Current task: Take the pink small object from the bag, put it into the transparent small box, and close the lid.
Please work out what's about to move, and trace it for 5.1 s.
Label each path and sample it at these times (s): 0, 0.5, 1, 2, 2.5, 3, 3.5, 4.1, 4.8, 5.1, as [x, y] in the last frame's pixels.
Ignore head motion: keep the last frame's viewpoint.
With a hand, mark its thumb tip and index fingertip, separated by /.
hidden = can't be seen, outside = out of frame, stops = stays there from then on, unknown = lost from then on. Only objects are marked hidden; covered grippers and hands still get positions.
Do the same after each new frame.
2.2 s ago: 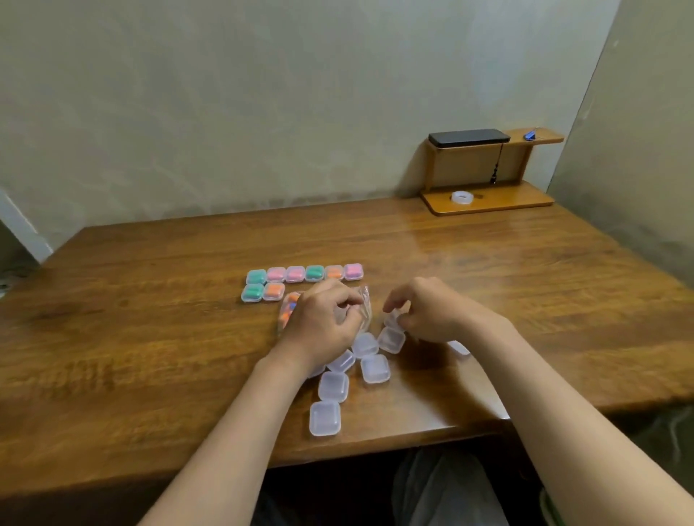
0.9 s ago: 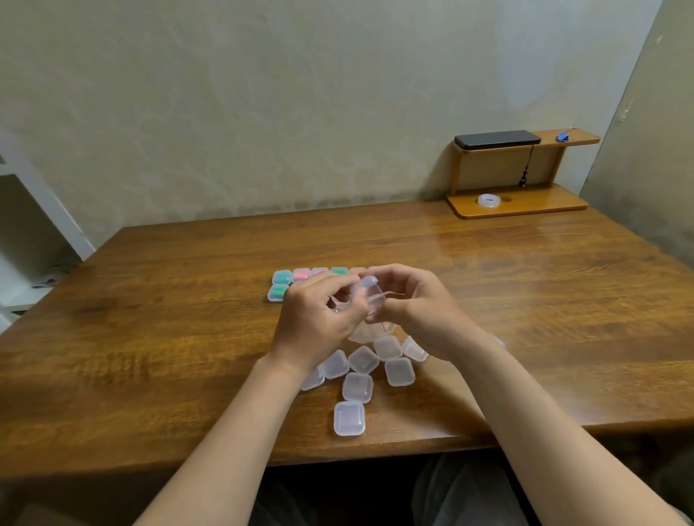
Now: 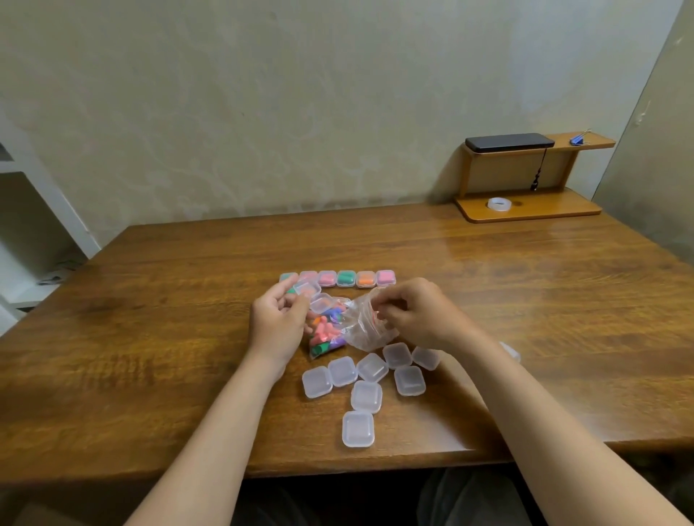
small transparent box: [313, 295] [309, 299] [309, 301] [309, 298] [316, 304] [316, 304] [344, 293] [337, 298] [317, 304] [319, 306]
clear plastic bag of colorful earplugs: [347, 324] [341, 316] [332, 318] [329, 321] [341, 316] [352, 314] [359, 324] [359, 324] [349, 322] [346, 323]
pink foam earplug: hidden hidden hidden hidden [355, 314] [381, 305] [359, 297] [346, 305] [324, 307] [326, 308]
left hand: [303, 293]/[291, 270] [301, 296]/[291, 274] [300, 300]/[292, 277] [298, 301]/[291, 275] [305, 300]/[302, 276] [307, 300]/[304, 275] [333, 295]/[334, 266] [341, 304]/[328, 270] [320, 306]/[307, 277] [323, 306]/[307, 278]
right hand: [381, 308]/[368, 308] [364, 298]/[365, 316] [339, 322]/[349, 328] [339, 324]/[340, 319] [367, 314]/[356, 314] [394, 304]/[390, 303] [367, 296]/[369, 296] [360, 298]/[359, 296] [373, 315]/[376, 327] [361, 328]/[355, 323]

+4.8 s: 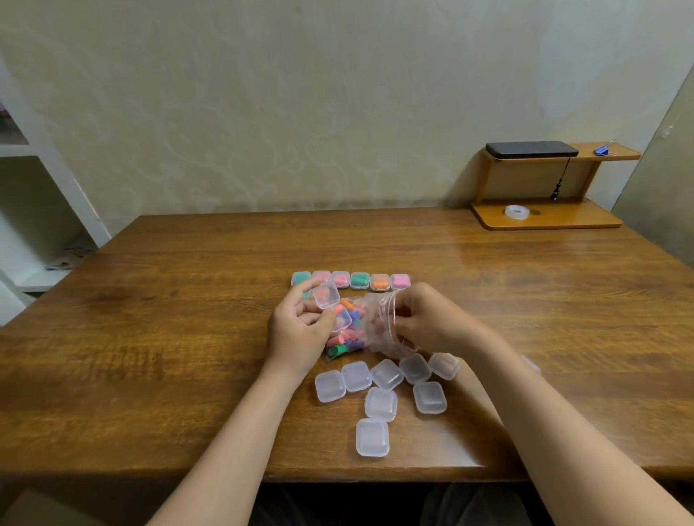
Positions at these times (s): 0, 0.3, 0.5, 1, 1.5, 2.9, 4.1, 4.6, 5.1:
small transparent box: [332, 306] [334, 307] [334, 308] [332, 308] [328, 300] [354, 293] [364, 312] [354, 316] [347, 289]
pink foam earplug: [338, 309] [340, 311] [342, 311] [339, 311] [336, 298] [358, 302] hidden hidden hidden
pink foam earplug: hidden hidden hidden [381, 322] [430, 272] [364, 300] hidden hidden hidden
left hand: [335, 308]/[322, 278] [337, 308]/[322, 278] [336, 311]/[323, 280] [335, 309]/[323, 278] [339, 296]/[324, 279] [367, 313]/[364, 290] [359, 320]/[365, 296] [351, 324]/[356, 297] [312, 321]/[318, 300]
right hand: [389, 320]/[392, 333] [375, 332]/[369, 327] [375, 332]/[369, 326] [381, 323]/[383, 319] [428, 272]/[436, 273] [375, 310]/[365, 301] [372, 316]/[362, 298] [359, 318]/[352, 305] [352, 287]/[343, 275]

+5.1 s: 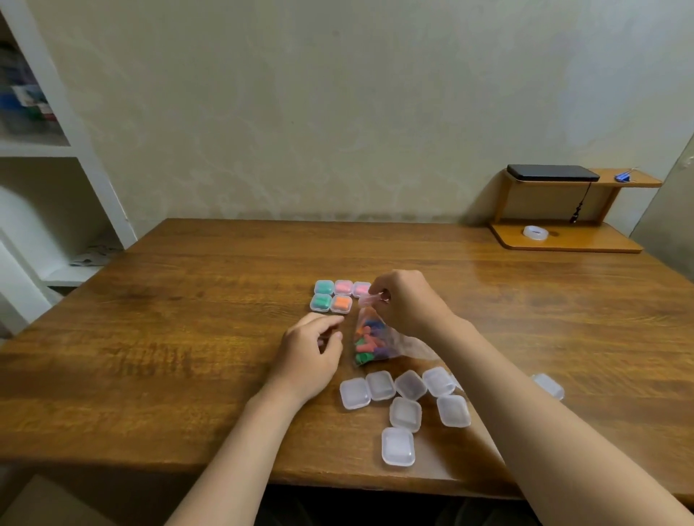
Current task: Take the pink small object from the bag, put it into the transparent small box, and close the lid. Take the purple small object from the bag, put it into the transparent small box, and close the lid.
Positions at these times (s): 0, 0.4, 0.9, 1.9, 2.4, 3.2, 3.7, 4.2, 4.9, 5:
small transparent box: [549, 387] [549, 387] [549, 387] hidden hidden [560, 395] [550, 345] [475, 325] [390, 306] [385, 314]
left hand: [337, 329]/[342, 309] [334, 328]/[340, 310] [333, 329]/[339, 312] [362, 335]/[370, 318] [379, 332]/[389, 326] [570, 401]/[565, 381] [546, 357]/[556, 310] [470, 325]/[469, 316] [377, 299]/[380, 277] [373, 309]/[375, 284]
right hand: [376, 298]/[367, 286] [370, 302]/[359, 294] [378, 314]/[357, 296] [418, 313]/[399, 312] [463, 312]/[439, 307] [591, 355]/[565, 342] [549, 341]/[545, 327] [470, 324]/[472, 312] [486, 333]/[492, 324] [476, 344]/[485, 339]

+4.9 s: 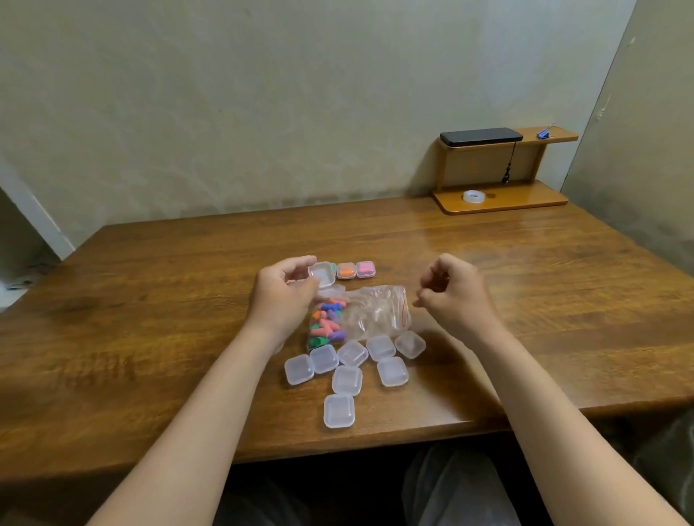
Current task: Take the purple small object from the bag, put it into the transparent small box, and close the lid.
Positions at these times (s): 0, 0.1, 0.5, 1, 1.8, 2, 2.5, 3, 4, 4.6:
small transparent box: [325, 281] [323, 289] [308, 298] [308, 305] [307, 307] [307, 306] [306, 307] [312, 294] [349, 294] [311, 292]
clear plastic bag of colorful earplugs: [359, 316] [359, 316] [345, 313] [333, 317] [324, 320] [325, 317] [337, 311] [345, 319] stops
pink foam earplug: hidden hidden hidden hidden hidden hidden hidden [391, 296] [352, 302] [318, 298]
left hand: [313, 276]/[315, 254] [310, 286]/[312, 262] [301, 299]/[295, 275] [299, 307]/[296, 280] [299, 309]/[295, 282] [298, 308]/[293, 281] [297, 308]/[292, 281] [301, 292]/[301, 264] [336, 294]/[345, 265] [321, 299]/[303, 262]
right hand: [420, 294]/[422, 285] [413, 306]/[419, 300] [371, 309]/[362, 304] [341, 320]/[343, 328] [334, 328]/[341, 324] [345, 324]/[348, 320] [377, 306]/[373, 309] [390, 295]/[396, 299] [364, 301]/[362, 301] [390, 305]/[389, 302]

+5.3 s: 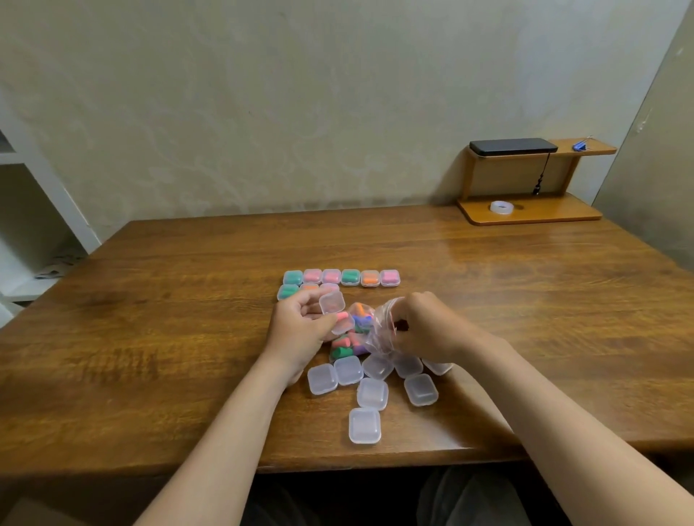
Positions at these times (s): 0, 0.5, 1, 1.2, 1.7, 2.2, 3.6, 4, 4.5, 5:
small transparent box: [336, 311] [331, 310] [333, 314] [334, 316] [336, 319] [337, 318] [362, 304] [357, 301] [368, 302] [365, 304]
pink foam earplug: [342, 316] [338, 314] [339, 317] [341, 320] [341, 323] [341, 322] [362, 310] [361, 306] [368, 299] hidden
pink foam earplug: hidden hidden hidden hidden [385, 316] [432, 304] [365, 316] [362, 313] [369, 305] hidden
left hand: [343, 312]/[335, 285] [338, 315]/[334, 296] [338, 316]/[336, 299] [336, 319]/[337, 303] [336, 322]/[340, 308] [345, 322]/[341, 306] [362, 309]/[369, 297] [359, 307]/[361, 291] [364, 316]/[366, 289] [359, 314]/[366, 292]
right hand: [389, 334]/[396, 342] [374, 326]/[378, 332] [359, 333]/[354, 327] [366, 326]/[360, 326] [385, 318]/[382, 311] [441, 300]/[442, 301] [373, 321]/[363, 315] [380, 318]/[372, 271] [379, 306]/[369, 285] [376, 309]/[364, 296]

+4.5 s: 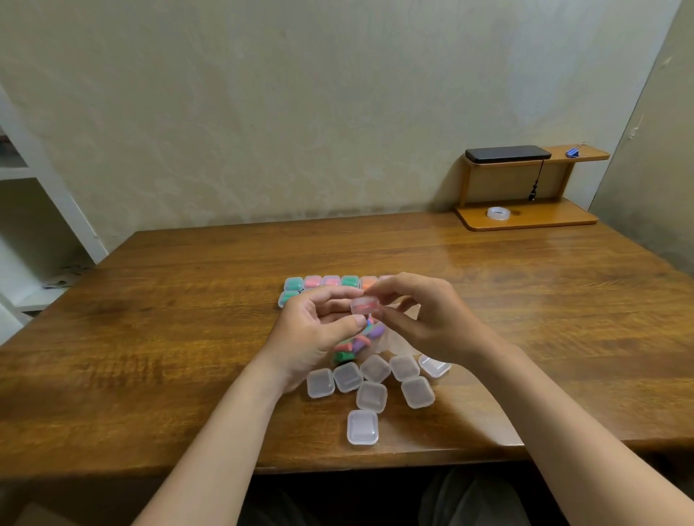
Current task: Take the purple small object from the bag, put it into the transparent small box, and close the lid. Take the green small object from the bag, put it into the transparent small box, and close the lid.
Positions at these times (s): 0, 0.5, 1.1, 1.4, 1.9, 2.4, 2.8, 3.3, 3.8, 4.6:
small transparent box: [364, 306] [361, 309] [358, 310] [352, 315] [354, 295] [347, 297] stops
small transparent box: [320, 383] [320, 383] [320, 383] [320, 383] [320, 383] [320, 383] [320, 383] [320, 383] [319, 384] [379, 278]
left hand: [361, 320]/[363, 294] [357, 319]/[363, 297] [353, 315]/[360, 300] [350, 320]/[353, 298] [332, 326]/[339, 313] [335, 327]/[342, 320] [332, 326]/[340, 319] [323, 321]/[332, 323] [333, 396]/[334, 362] [385, 285]/[383, 265]
right hand: [376, 310]/[366, 290] [372, 313]/[361, 301] [366, 310]/[360, 303] [354, 315]/[352, 306] [356, 291]/[351, 280] [358, 296]/[349, 288] [358, 297]/[347, 285] [371, 283]/[360, 279] [377, 293]/[366, 286] [386, 283]/[376, 256]

